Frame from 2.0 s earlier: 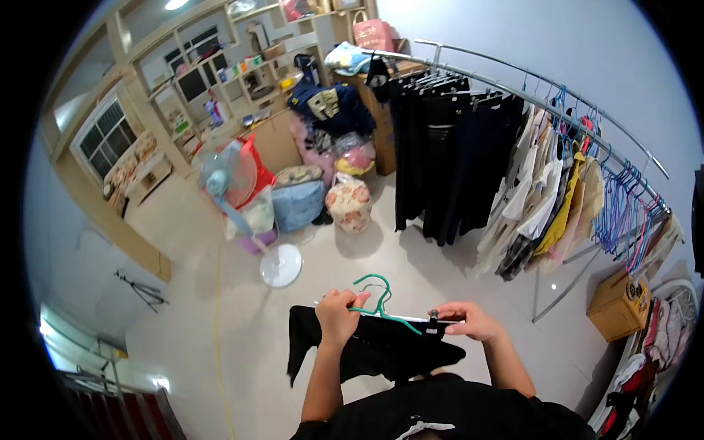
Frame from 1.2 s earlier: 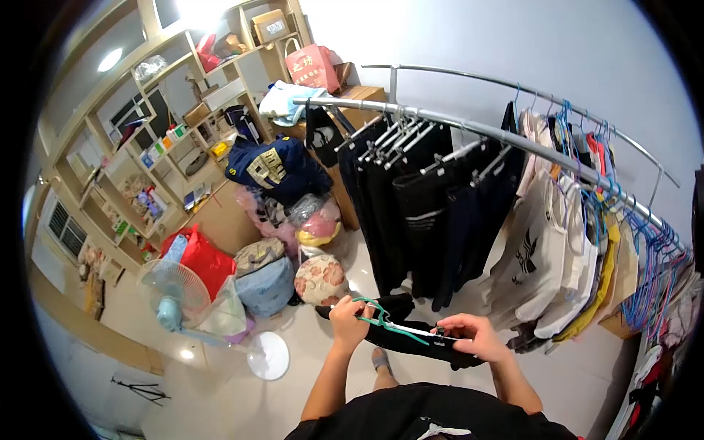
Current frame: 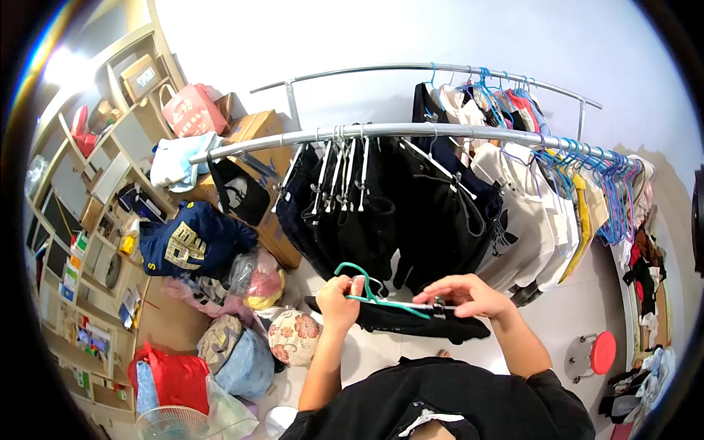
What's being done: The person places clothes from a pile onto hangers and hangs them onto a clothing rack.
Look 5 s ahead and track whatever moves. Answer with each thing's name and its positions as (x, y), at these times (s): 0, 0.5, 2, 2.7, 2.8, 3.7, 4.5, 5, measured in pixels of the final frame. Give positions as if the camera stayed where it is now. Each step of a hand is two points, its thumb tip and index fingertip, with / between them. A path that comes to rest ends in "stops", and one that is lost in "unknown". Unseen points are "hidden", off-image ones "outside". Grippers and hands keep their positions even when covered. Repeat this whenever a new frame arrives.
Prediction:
black top on green hanger: (391, 319) (407, 325) (465, 317) (549, 279) (550, 257) (433, 140) (422, 123) (422, 123)
black shorts on clip hanger: (424, 320) (438, 326) (387, 183) stops
black drawstring pants on clip hanger: (438, 225) (438, 225) (438, 225) (428, 225) (422, 228) (390, 217) stops
navy pants on clip hanger: (475, 203) (475, 203) (475, 203) (479, 201) (465, 203) (441, 242) stops
left hand: (361, 277)/(352, 291) (378, 269)/(373, 278) (461, 303)/(467, 268) (463, 202)/(464, 193) (452, 203)/(451, 194) (422, 84)/(425, 82) (451, 101)/(450, 95) (514, 155)/(539, 138)
right hand: (455, 315)/(428, 291) (457, 304)/(454, 296) (529, 323)/(524, 316) (594, 280)/(592, 275) (601, 268)/(600, 264) (448, 138)/(448, 138) (441, 127)/(440, 121) (514, 176)/(513, 165)

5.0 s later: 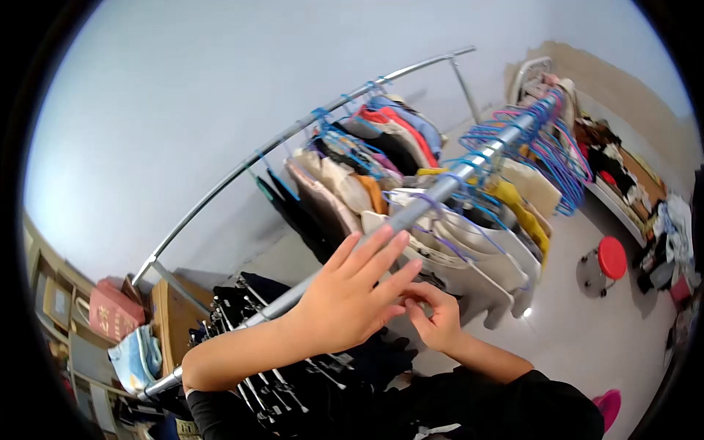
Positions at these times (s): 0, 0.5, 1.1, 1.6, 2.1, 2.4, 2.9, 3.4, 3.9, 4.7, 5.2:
bunch of blue and purple hangers: hidden hidden hidden (624, 168) (589, 169) (594, 158) (586, 163) (583, 162) (602, 156) (599, 152) (617, 177)
left hand: (391, 309)/(418, 260) (610, 311)/(624, 282) (659, 307)/(657, 319) (646, 249)/(648, 253) (558, 189)/(545, 187) (563, 186)/(559, 191) (565, 180)/(562, 184) (565, 181)/(561, 191) (577, 179)/(576, 187) (581, 177)/(580, 182) (623, 203)/(620, 204)
right hand: (412, 300)/(403, 286) (605, 329)/(605, 323) (660, 274)/(661, 269) (649, 242)/(648, 239) (621, 232)/(617, 232) (614, 223)/(611, 223) (603, 215)/(600, 215) (603, 213)/(601, 213) (616, 218)/(613, 218) (593, 190)/(579, 186) (622, 206)/(614, 206)

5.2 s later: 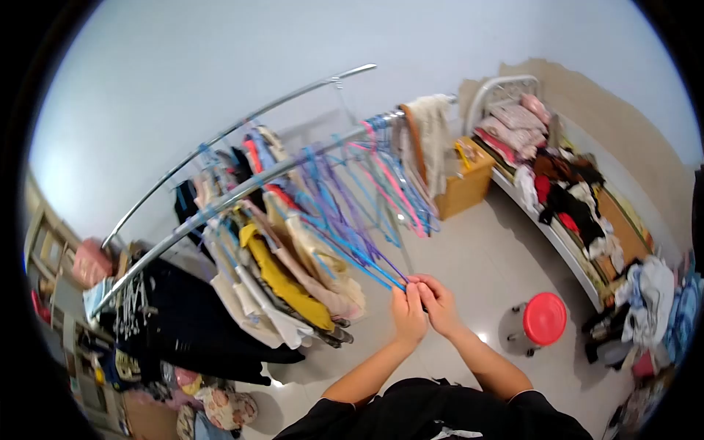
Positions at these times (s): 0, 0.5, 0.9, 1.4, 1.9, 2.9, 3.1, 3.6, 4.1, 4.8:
bunch of blue and purple hangers: (352, 247) (545, 248) (631, 312) (657, 318) (669, 325) (631, 221) (603, 209) (603, 222) stops
white hoodie on blue hanger: (649, 299) (649, 299) (649, 299) (649, 299) (649, 299) (649, 299) (649, 299) (654, 297) (669, 287) (671, 309)
brown and blue garment on thin hanger: hidden hidden hidden hidden hidden hidden hidden hidden (666, 261) (653, 289)
left hand: (413, 284)/(417, 283) (590, 326)/(592, 320) (639, 342)/(638, 345) (667, 330)/(665, 333) (680, 324)/(679, 327) (658, 229)/(657, 230) (632, 219)/(629, 211) (648, 271)/(646, 270) (676, 270)/(676, 269) (647, 273)/(645, 271)
right hand: (420, 287)/(411, 281) (601, 322)/(592, 314) (640, 347)/(637, 344) (665, 333)/(663, 331) (674, 324)/(677, 326) (666, 266)/(667, 265) (659, 269)/(661, 268) (654, 277)/(658, 277) (670, 269)/(669, 273) (683, 301)/(683, 303)

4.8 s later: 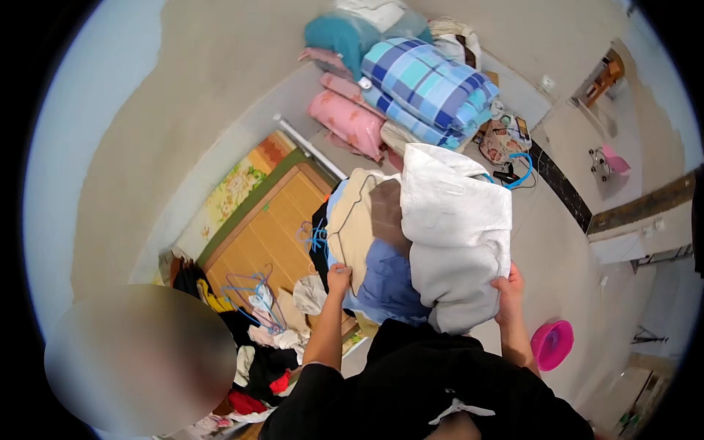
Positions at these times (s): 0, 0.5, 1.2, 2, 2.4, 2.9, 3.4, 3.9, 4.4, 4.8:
white hoodie on blue hanger: (456, 236) (539, 241) (603, 249) (627, 225) (642, 261) (644, 363) outside outside outside hidden
brown and blue garment on thin hanger: (387, 264) (474, 267) (629, 240) (643, 189) (660, 238) (652, 363) outside outside outside hidden
left hand: (351, 268)/(345, 268) (438, 236)/(445, 249) (614, 217)/(608, 233) (640, 201)/(637, 212) (655, 253)/(650, 259) (644, 372)/(638, 372) outside outside outside unknown
right hand: (494, 283)/(492, 259) (582, 275)/(580, 256) (615, 283)/(617, 274) (638, 247)/(639, 237) (645, 281)/(648, 273) (630, 385)/(637, 379) outside outside outside unknown

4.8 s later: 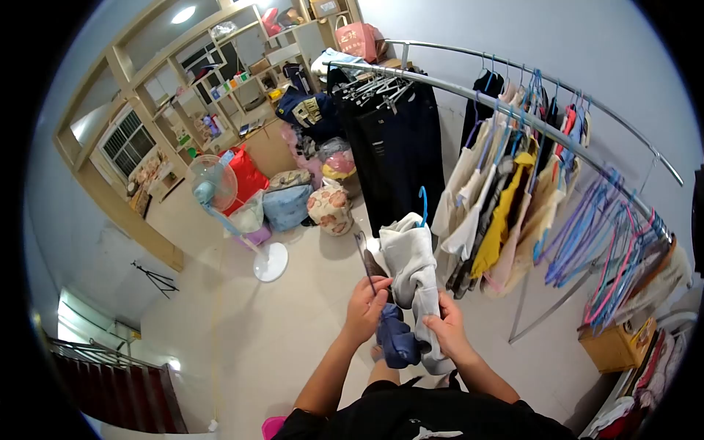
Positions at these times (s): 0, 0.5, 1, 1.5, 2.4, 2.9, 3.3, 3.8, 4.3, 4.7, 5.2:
white hoodie on blue hanger: (416, 280) (376, 173) (427, 150) (437, 125) (463, 104) (468, 77) (469, 91) (462, 89) stops
brown and blue garment on thin hanger: (393, 324) (354, 225) (397, 176) (425, 143) (438, 108) (451, 95) (452, 91) (452, 100) (448, 86) stops
left hand: (382, 292)/(388, 283) (377, 195)/(388, 184) (425, 148)/(428, 155) (438, 116)/(440, 122) (448, 90)/(449, 96) (450, 70)/(451, 75) (454, 74)/(457, 72) (454, 84)/(454, 80) (470, 86)/(470, 77) (473, 111)/(478, 104) (443, 146)/(451, 140)
right hand: (425, 320)/(422, 298) (364, 213)/(378, 197) (416, 161)/(423, 157) (432, 126)/(434, 127) (466, 105)/(468, 105) (469, 80)/(469, 78) (462, 91)/(467, 90) (461, 99)/(464, 96) (463, 107)/(464, 105) (452, 133)/(453, 130) (466, 210)/(472, 204)

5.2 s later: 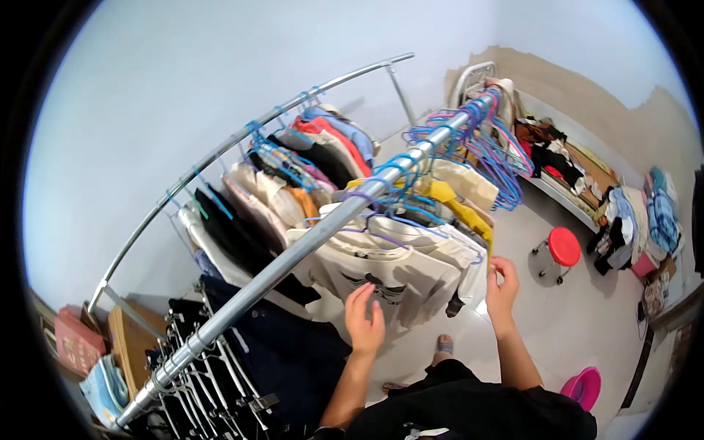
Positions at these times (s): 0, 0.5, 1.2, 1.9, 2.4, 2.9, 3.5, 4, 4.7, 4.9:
bunch of purple hangers: (484, 181) (492, 160) (470, 156) (544, 177) (627, 201) (641, 206) (635, 201) (633, 189) (597, 145) (598, 147)
left hand: (375, 303)/(373, 288) (494, 249)/(498, 236) (499, 186)/(485, 174) (539, 181)/(534, 171) (632, 217)/(632, 220) (640, 219)/(641, 223) (638, 206)/(638, 209) (637, 190)/(637, 192) (605, 152)/(603, 148) (614, 175)/(612, 176)
right hand: (494, 273)/(494, 264) (507, 188)/(513, 176) (492, 192)/(496, 188) (578, 198)/(577, 200) (643, 232)/(640, 233) (642, 218)/(640, 218) (648, 214)/(646, 214) (648, 207)/(646, 208) (627, 180)/(626, 181) (628, 195)/(628, 195)

